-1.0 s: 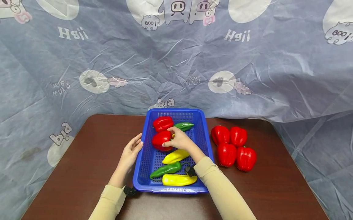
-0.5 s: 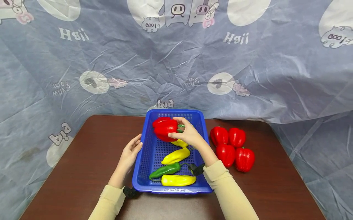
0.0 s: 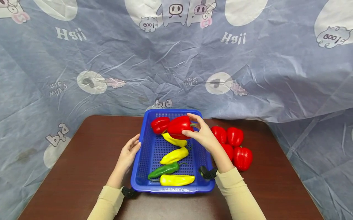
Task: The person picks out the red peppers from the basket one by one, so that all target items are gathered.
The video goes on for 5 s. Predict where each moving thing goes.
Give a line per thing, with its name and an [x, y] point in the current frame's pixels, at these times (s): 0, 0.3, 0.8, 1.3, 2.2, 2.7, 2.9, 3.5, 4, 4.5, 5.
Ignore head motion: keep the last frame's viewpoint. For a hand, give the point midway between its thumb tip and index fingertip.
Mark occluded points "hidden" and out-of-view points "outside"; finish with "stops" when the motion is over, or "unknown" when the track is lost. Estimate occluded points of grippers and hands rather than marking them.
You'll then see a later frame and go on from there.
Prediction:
red bell pepper: [179, 128] [192, 126] [213, 131] [228, 144] [228, 177] [228, 182] [227, 181] [226, 179] stops
right hand: [189, 123] [203, 121] [224, 125] [240, 138] [234, 169] [233, 173] [233, 172] [234, 170] [237, 170] [244, 161] [227, 136]

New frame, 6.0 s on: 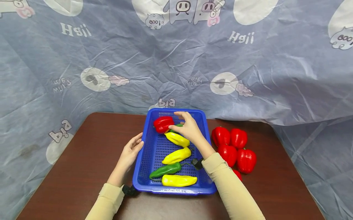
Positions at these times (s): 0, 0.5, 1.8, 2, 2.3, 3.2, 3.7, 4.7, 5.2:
red bell pepper: [163, 125] [162, 125] [161, 125] [161, 125] [161, 125] [161, 119] [167, 121] [227, 145] [253, 161]
right hand: [175, 120] [167, 125] [164, 126] [164, 126] [164, 127] [166, 118] [175, 117] [241, 142] [268, 160]

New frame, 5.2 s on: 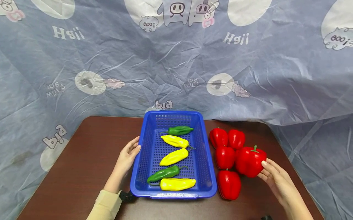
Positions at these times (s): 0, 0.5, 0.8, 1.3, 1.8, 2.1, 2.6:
red bell pepper: [251, 162] [257, 180] [253, 186] [251, 187] [250, 185] [251, 186] [253, 186]
right hand: [266, 160] [270, 178] [269, 183] [265, 184] [264, 185] [264, 183] [267, 183]

